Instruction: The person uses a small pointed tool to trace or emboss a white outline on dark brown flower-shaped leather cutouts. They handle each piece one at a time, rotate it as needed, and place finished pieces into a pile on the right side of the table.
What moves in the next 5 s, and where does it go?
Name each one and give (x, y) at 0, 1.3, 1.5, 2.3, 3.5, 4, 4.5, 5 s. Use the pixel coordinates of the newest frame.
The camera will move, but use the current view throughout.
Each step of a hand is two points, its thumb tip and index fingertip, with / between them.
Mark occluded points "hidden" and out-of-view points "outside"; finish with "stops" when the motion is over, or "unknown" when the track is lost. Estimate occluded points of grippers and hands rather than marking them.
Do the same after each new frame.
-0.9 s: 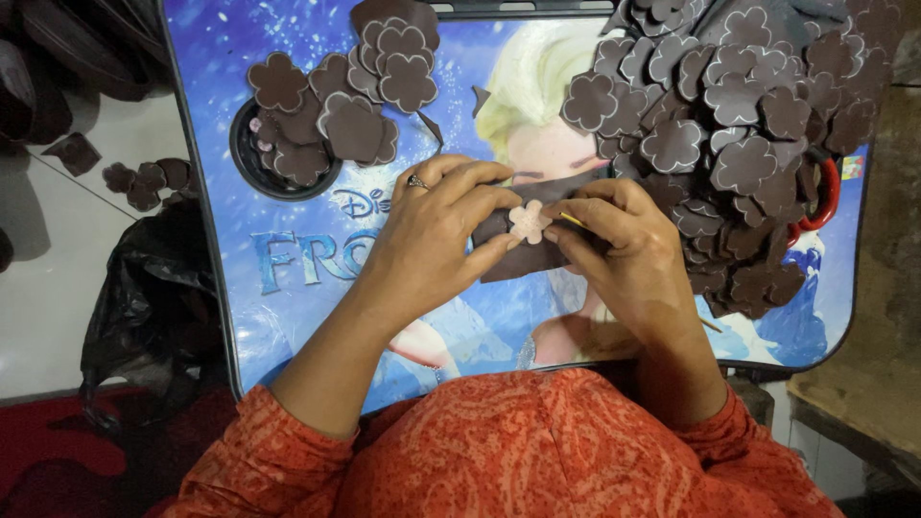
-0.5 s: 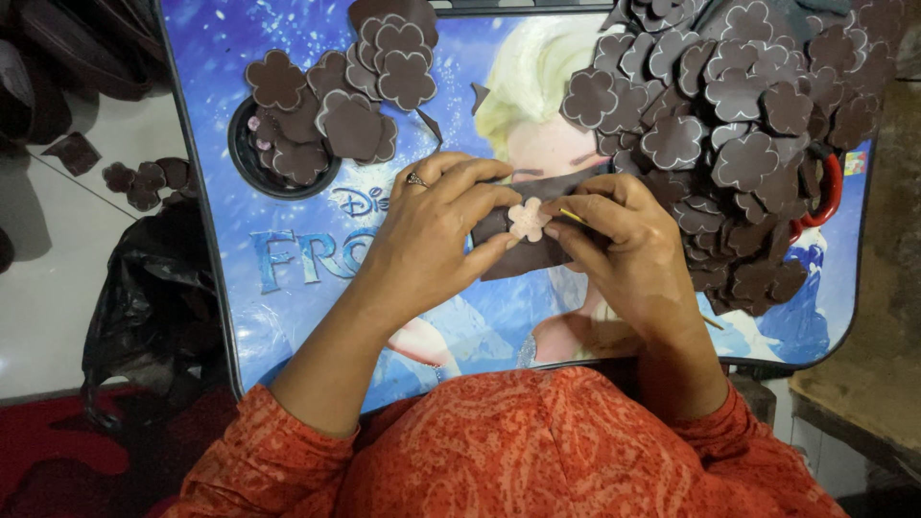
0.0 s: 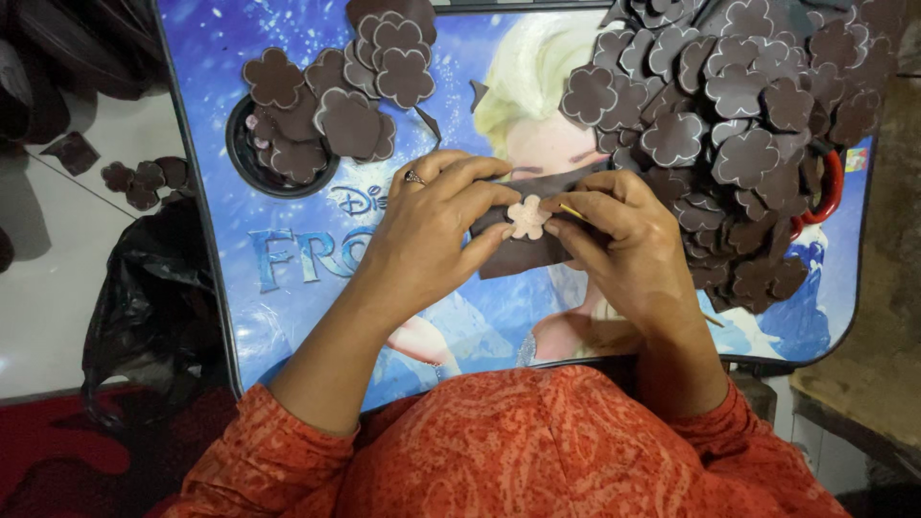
thin yellow pointed tracing tool: (573, 211) (561, 233) (551, 231) (549, 238) (557, 221) (567, 213) (583, 213) (585, 219)
left hand: (505, 233)/(510, 201) (506, 274)/(513, 229) (505, 273)/(508, 228) (507, 274)/(509, 225) (504, 272)/(510, 220) (503, 271)/(506, 233) (509, 270)/(521, 214) (506, 263)/(519, 205)
right hand: (552, 227)/(556, 198) (541, 222)/(539, 222) (531, 218)/(530, 218) (530, 226)/(530, 226) (540, 208)/(536, 211) (552, 198)/(546, 204) (570, 196)/(565, 205) (570, 201)/(568, 209)

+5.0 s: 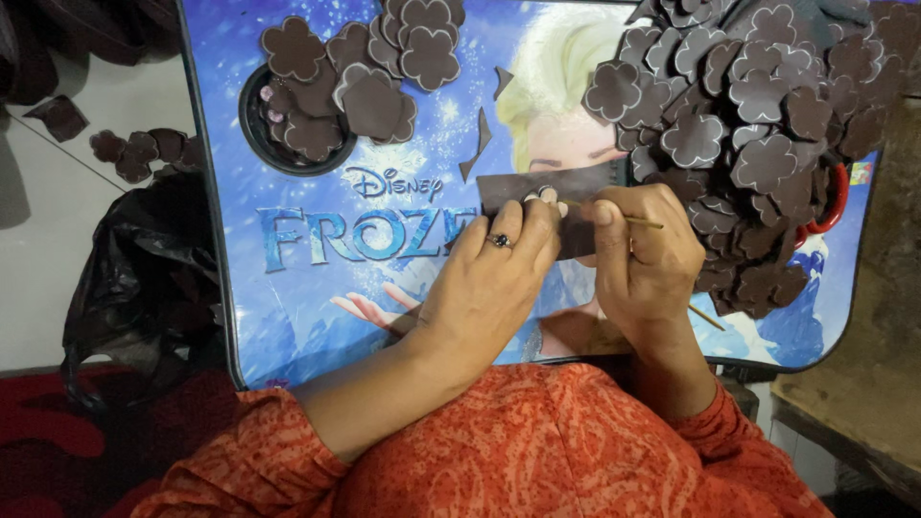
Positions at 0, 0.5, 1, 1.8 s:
thin yellow pointed tracing tool: (616, 216) (620, 215) (626, 220) (635, 227)
left hand: (528, 257)/(547, 198) (527, 255)/(549, 196) (527, 250)/(548, 199) (530, 230)/(553, 201)
right hand: (603, 197)/(599, 205) (607, 195)/(599, 203) (616, 199)/(611, 207) (626, 209)/(613, 221)

